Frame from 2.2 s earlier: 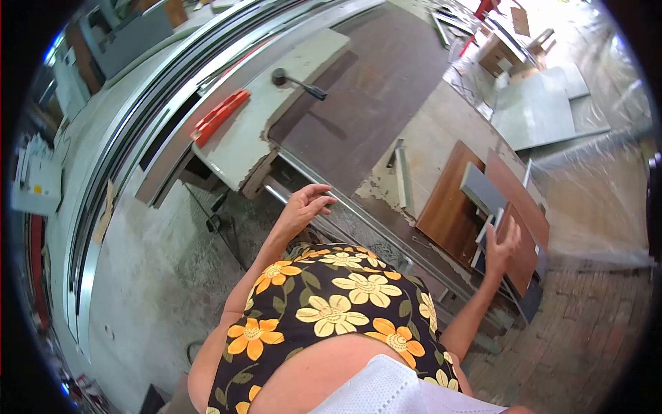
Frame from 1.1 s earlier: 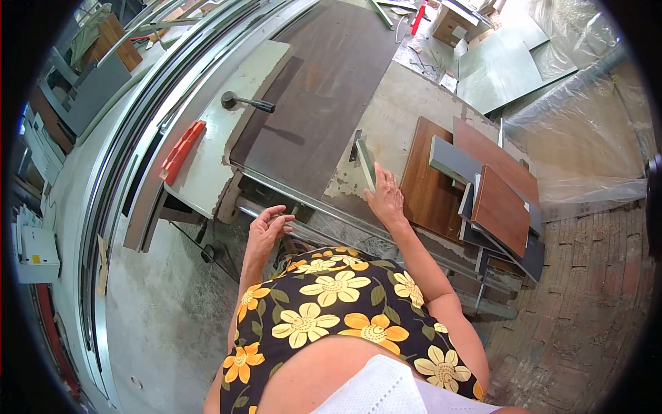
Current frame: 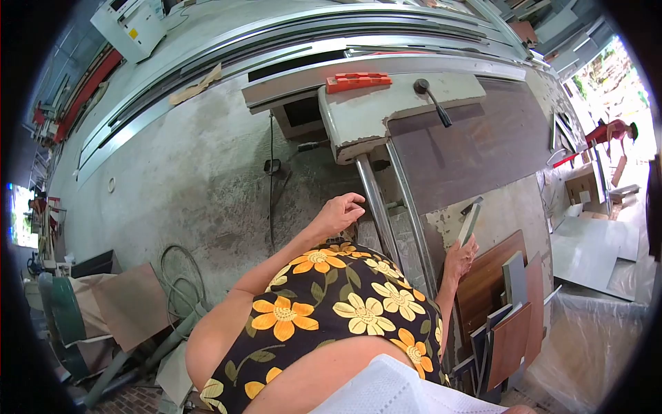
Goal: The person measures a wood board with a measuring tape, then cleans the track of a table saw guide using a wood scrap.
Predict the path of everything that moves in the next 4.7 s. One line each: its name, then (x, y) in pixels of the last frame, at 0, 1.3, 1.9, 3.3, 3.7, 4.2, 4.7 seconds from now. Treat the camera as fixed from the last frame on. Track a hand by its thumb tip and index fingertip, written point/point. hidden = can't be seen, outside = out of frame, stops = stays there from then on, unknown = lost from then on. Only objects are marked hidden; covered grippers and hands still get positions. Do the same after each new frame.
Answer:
small wooden hand plane: (470, 221) (471, 223) (479, 228) (495, 219) (426, 141) (294, 84) (280, 106)
left hand: (361, 212)/(362, 202) (257, 139)/(262, 135) (220, 136)/(225, 134) (192, 132)/(194, 129) (174, 83)/(173, 79) (182, 70)/(181, 59) (187, 73)/(185, 65)
right hand: (458, 242)/(472, 235) (464, 239)/(477, 239) (476, 238)/(482, 246) (479, 218)/(493, 229) (416, 148)/(435, 156) (288, 98)/(308, 100) (274, 115)/(289, 116)

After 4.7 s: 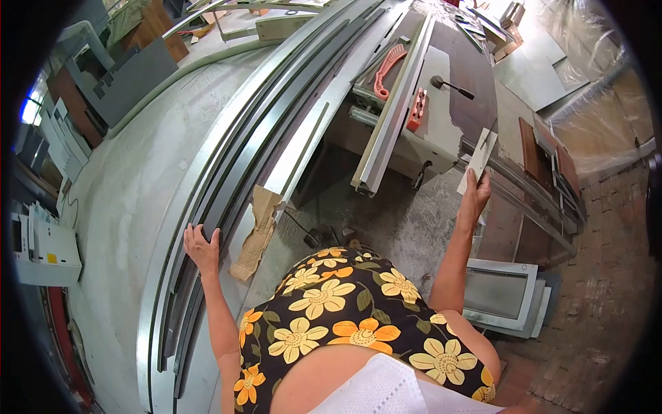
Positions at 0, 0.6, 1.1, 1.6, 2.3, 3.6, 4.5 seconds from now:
small wooden hand plane: (478, 160) (469, 145) (448, 129) (445, 123) (444, 131) stops
wide gray laminate strip: (257, 129) (281, 123) (301, 117) (317, 116) (330, 109) (339, 111) (295, 113)
left hand: (215, 231)/(199, 226) (224, 236)/(209, 233) (245, 247)/(230, 235) (270, 254)/(253, 248) (298, 252)/(277, 251) (296, 235)/(281, 229) (256, 213)/(239, 202)
right hand: (471, 169)/(474, 163) (466, 153)/(467, 148) (447, 141)/(455, 139) (443, 126)/(460, 119) (322, 113)/(317, 118) (330, 113)/(328, 116) (344, 124)/(339, 121)

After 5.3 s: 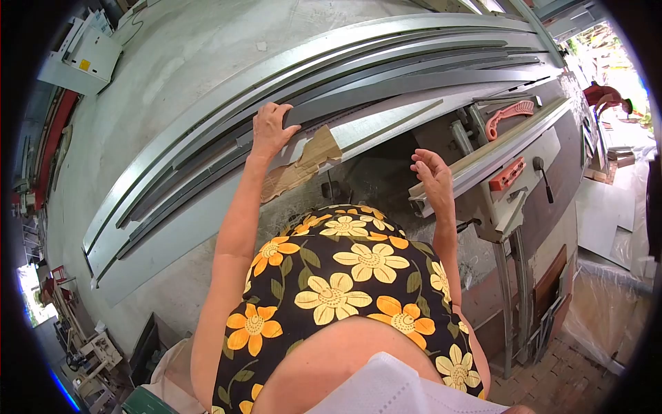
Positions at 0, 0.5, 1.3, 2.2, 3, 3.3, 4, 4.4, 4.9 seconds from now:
wide gray laminate strip: (398, 85) (402, 91) (487, 112) (489, 122) (485, 127) (464, 134) (441, 132) (503, 132) (503, 132)
long white measuring tape strip: hidden hidden hidden hidden hidden (388, 107) (388, 107) (393, 105) (425, 112)
left hand: (296, 127)/(290, 107) (317, 136)/(317, 128) (317, 129)/(315, 128) (309, 137)/(305, 121) (316, 138)/(308, 116) (333, 163)/(325, 142) (328, 141)/(325, 132) (329, 130)/(326, 129) (342, 136)/(337, 136)
right hand: (418, 162)/(417, 151) (414, 162)/(413, 152) (408, 166)/(410, 154) (402, 161)/(402, 151) (347, 160)/(348, 150) (357, 150)/(351, 150) (361, 153)/(355, 155) (358, 154)/(354, 155) (356, 152)/(357, 158)

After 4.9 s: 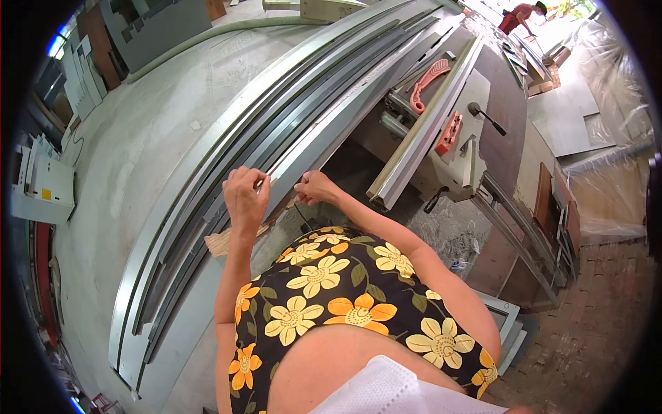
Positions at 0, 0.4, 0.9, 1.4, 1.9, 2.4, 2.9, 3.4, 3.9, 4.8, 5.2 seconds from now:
small wooden hand plane: (470, 162) (470, 162) (470, 162) (470, 162) (470, 162) (470, 162) (470, 162) (470, 162) (470, 162) (454, 152) (454, 153)
wide gray laminate strip: (333, 132) (333, 132) (333, 132) (333, 132) (333, 132) (333, 132) (333, 132) (333, 132) (333, 132) (292, 132) (294, 131)
long white measuring tape strip: (321, 124) (320, 127) (354, 113) (411, 112) (505, 140) (508, 165) (509, 158) (481, 123) stops
left hand: (266, 180)/(263, 182) (241, 208)/(238, 210) (265, 231)/(260, 233) (306, 222)/(302, 207) (302, 220)/(298, 202) (293, 218)/(289, 206) (301, 217)/(298, 205) (296, 220)/(293, 208) (277, 214)/(273, 204) (245, 221)/(228, 207) (241, 217)/(226, 203)
right hand: (295, 186)/(300, 191) (326, 147)/(313, 156) (333, 130)/(330, 124) (399, 108)/(395, 100) (501, 136)/(494, 134) (506, 172)/(504, 168) (497, 175)/(496, 170) (486, 161)/(491, 157) (464, 140)/(472, 133) (449, 162)/(465, 154) (449, 163)/(465, 155)

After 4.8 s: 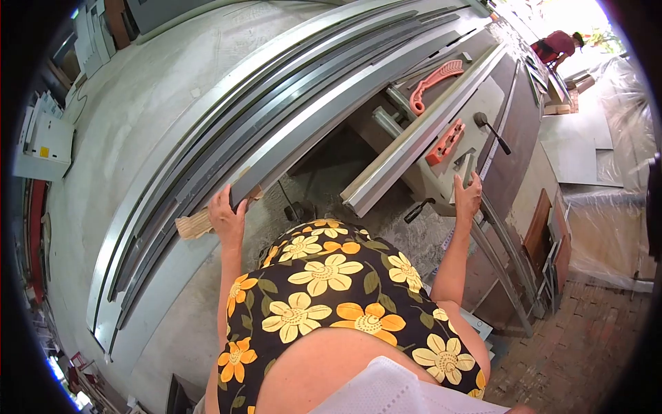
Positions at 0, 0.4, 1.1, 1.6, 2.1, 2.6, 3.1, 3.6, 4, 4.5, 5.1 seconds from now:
small wooden hand plane: (468, 171) (470, 173) (426, 213) stops
wide gray laminate strip: (308, 120) (313, 120) (296, 121) (289, 129) (321, 111) stops
torn brown cardboard scrap: (204, 220) (204, 220) (204, 220) (204, 220) (200, 240) (202, 241) (212, 243) (236, 205) (498, 129) (535, 172) (522, 176)
left hand: (243, 203)/(227, 186) (240, 198)/(227, 181) (229, 206)/(210, 183) (230, 208)/(208, 196) (214, 236)/(196, 230) (216, 240)/(197, 233) (225, 248)/(204, 238) (235, 250)/(214, 236) (269, 218)/(261, 199) (275, 208)/(268, 190) (282, 197)/(275, 181)
right hand: (457, 177)/(474, 172) (457, 177)/(473, 173) (464, 157)/(482, 146) (393, 136)/(399, 111) (313, 171)/(307, 146) (274, 212)/(260, 191) (258, 231)/(257, 212) (279, 201)/(278, 203) (499, 166)/(497, 158) (529, 186)/(526, 182) (489, 157)/(495, 162)

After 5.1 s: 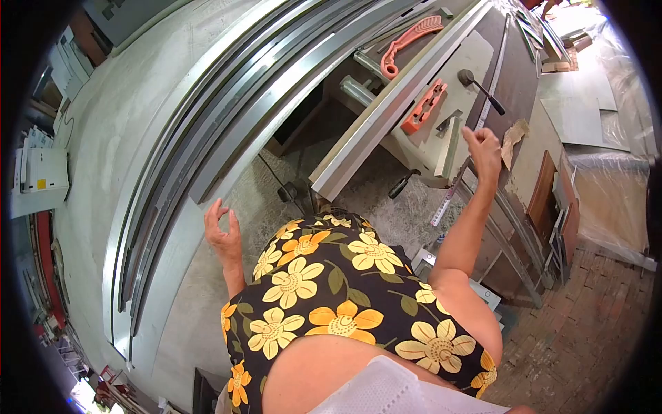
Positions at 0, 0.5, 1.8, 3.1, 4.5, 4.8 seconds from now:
small wooden hand plane: (448, 145) (464, 135) (193, 186) (153, 175) (163, 255) (168, 273)
long narrow dark gray strip: (155, 217) (155, 217) (155, 217) (156, 215) (140, 257) (146, 257)
left hand: (231, 213)/(220, 200) (224, 212)/(211, 199) (176, 300)/(166, 297) (159, 247)/(154, 243) (151, 270)/(146, 268) (156, 270)/(149, 265)
right hand: (463, 130)/(472, 135) (460, 140)/(466, 141) (187, 193)/(187, 166) (152, 184)/(152, 177) (171, 261)/(161, 247) (179, 279)/(166, 266)

